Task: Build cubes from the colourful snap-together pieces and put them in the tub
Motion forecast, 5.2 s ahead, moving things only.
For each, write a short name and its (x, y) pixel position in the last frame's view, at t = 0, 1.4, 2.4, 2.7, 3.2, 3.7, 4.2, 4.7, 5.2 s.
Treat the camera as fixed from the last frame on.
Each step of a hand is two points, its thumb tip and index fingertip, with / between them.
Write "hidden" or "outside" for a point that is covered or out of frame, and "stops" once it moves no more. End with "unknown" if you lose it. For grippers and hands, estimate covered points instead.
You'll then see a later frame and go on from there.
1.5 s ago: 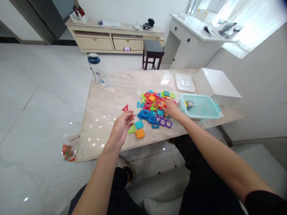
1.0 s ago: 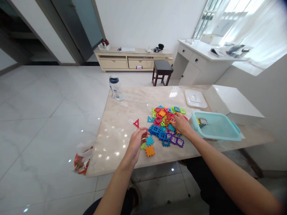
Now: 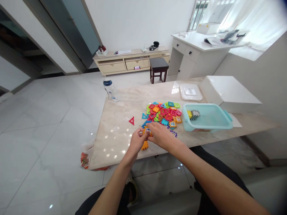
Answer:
orange square tile with white window: (147, 131) (147, 142) (146, 145) (147, 143) (142, 144) stops
orange square tile with white window: (172, 124) (172, 124) (172, 124) (172, 124) (172, 124) (171, 124) (171, 124) (148, 126) (145, 130)
left hand: (152, 131)/(146, 134) (132, 129)/(133, 127) (130, 128)/(131, 126) (129, 128)/(130, 126) (128, 127)/(129, 126) (133, 129)/(133, 127) (144, 129)/(144, 127) (146, 125)/(150, 130) (147, 131)/(146, 134)
right hand: (148, 136)/(146, 132) (150, 145)/(147, 140) (150, 149)/(145, 142) (151, 147)/(147, 142) (146, 148)/(143, 143) (163, 126)/(163, 125) (172, 127)/(173, 125) (156, 129)/(152, 128) (147, 135)/(147, 128)

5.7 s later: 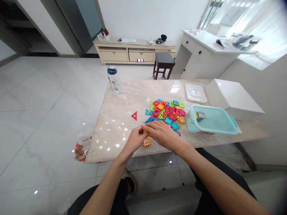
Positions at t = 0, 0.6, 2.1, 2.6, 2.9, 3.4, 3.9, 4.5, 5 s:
orange square tile with white window: (144, 130) (148, 132) (145, 143) (145, 143) (145, 143) (147, 142) stops
orange square tile with white window: (181, 119) (181, 119) (181, 119) (181, 119) (181, 119) hidden hidden (165, 117) (148, 123)
left hand: (152, 131)/(150, 131) (154, 133)/(151, 131) (128, 122)/(127, 119) (128, 122)/(127, 120) (127, 122)/(126, 120) (133, 121)/(132, 119) (141, 125)/(140, 122) (148, 126)/(147, 124) (149, 125)/(147, 124)
right hand: (150, 135)/(142, 128) (150, 139)/(146, 132) (150, 147)/(144, 141) (149, 147)/(142, 139) (149, 148)/(141, 139) (181, 119)/(179, 119) (179, 121)/(177, 116) (165, 115)/(166, 117) (150, 123)/(149, 121)

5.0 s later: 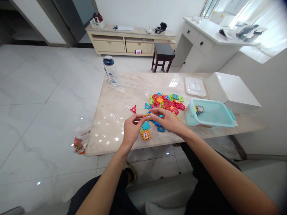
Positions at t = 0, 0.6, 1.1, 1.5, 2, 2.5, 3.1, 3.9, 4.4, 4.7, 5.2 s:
orange square tile with white window: (148, 116) (151, 128) (145, 135) stops
orange square tile with white window: hidden hidden hidden hidden (172, 113) (172, 112) (175, 109) (142, 116) (150, 119) (153, 121) (153, 123)
left hand: (148, 118)/(146, 117) (132, 115)/(128, 109) (130, 114)/(129, 111) (131, 114)/(129, 110) (139, 115)/(137, 111) (139, 116)/(137, 113) (146, 121)/(146, 118) (143, 115)/(145, 120) (148, 120)/(149, 126) (142, 117)/(145, 120) (142, 117)/(144, 118)
right hand: (150, 116)/(148, 114) (151, 134)/(148, 125) (148, 138)/(145, 133) (149, 141)/(145, 130) (172, 116)/(174, 112) (170, 114)/(172, 111) (176, 108)/(177, 112) (143, 124)/(141, 120) (148, 124)/(146, 115) (151, 125)/(149, 118) (152, 128)/(149, 121)

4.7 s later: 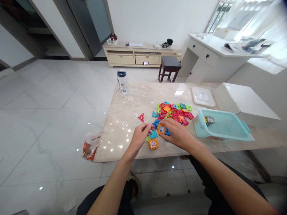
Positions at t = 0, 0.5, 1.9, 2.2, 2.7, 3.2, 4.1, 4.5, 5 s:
orange square tile with white window: (162, 129) (162, 131) (153, 142) hidden hidden hidden hidden hidden hidden
stack of orange square tiles: (153, 145) (153, 145) (153, 145) (152, 146) (160, 134) (163, 130) (159, 135) stops
left hand: (152, 125)/(155, 128) (152, 124)/(154, 126) (146, 123)/(148, 124) (146, 123)/(148, 124) (149, 122)/(150, 123) (165, 129)/(168, 132) (167, 139)/(165, 137) (167, 139)/(166, 135) (166, 138)/(165, 134)
right hand: (161, 134)/(159, 126) (161, 136)/(158, 129) (154, 148)/(152, 142) (155, 146)/(153, 144) (159, 140)/(156, 133) (160, 136)/(158, 124) (157, 141)/(151, 128) stops

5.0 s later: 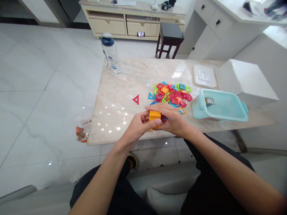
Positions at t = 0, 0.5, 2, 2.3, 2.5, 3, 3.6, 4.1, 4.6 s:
stack of orange square tiles: (155, 118) (155, 119) (132, 104) (138, 107) (150, 113) (156, 116) (154, 116) (156, 118) (158, 121)
orange square tile with white window: hidden hidden (151, 129) (162, 114) (163, 114) (160, 116) (159, 116) hidden hidden
left hand: (163, 121)/(161, 117) (163, 123)/(160, 119) (127, 96)/(137, 96) (137, 101)/(144, 102) (152, 109)/(157, 109) (159, 115)/(164, 116) (159, 114)/(163, 114) (162, 117)/(165, 116) (165, 121)/(165, 120)
right hand: (149, 124)/(146, 112) (149, 125)/(145, 113) (154, 133)/(152, 127) (164, 120)/(163, 111) (166, 120)/(166, 107) (164, 121)/(160, 110) (161, 121)/(157, 110) (157, 125)/(153, 107) (154, 126)/(149, 113)

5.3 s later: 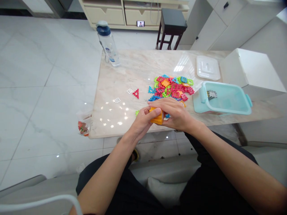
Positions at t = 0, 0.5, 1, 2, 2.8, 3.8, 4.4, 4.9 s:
stack of orange square tiles: (157, 116) (158, 110) (157, 113) (157, 114) (160, 110) (158, 107) (157, 109) (153, 122)
left hand: (161, 110)/(162, 113) (166, 115)/(164, 113) (162, 113)/(164, 111) (165, 116)/(163, 113) (165, 115)/(162, 106) (162, 110)/(155, 106) (158, 109)/(152, 104) (131, 93)/(122, 84)
right hand: (153, 118)/(147, 109) (153, 116)/(150, 103) (151, 118)/(148, 106) (151, 119)/(146, 107) (155, 116)/(151, 104) (165, 106)/(162, 102) (158, 109)/(157, 108) (153, 123)/(155, 123)

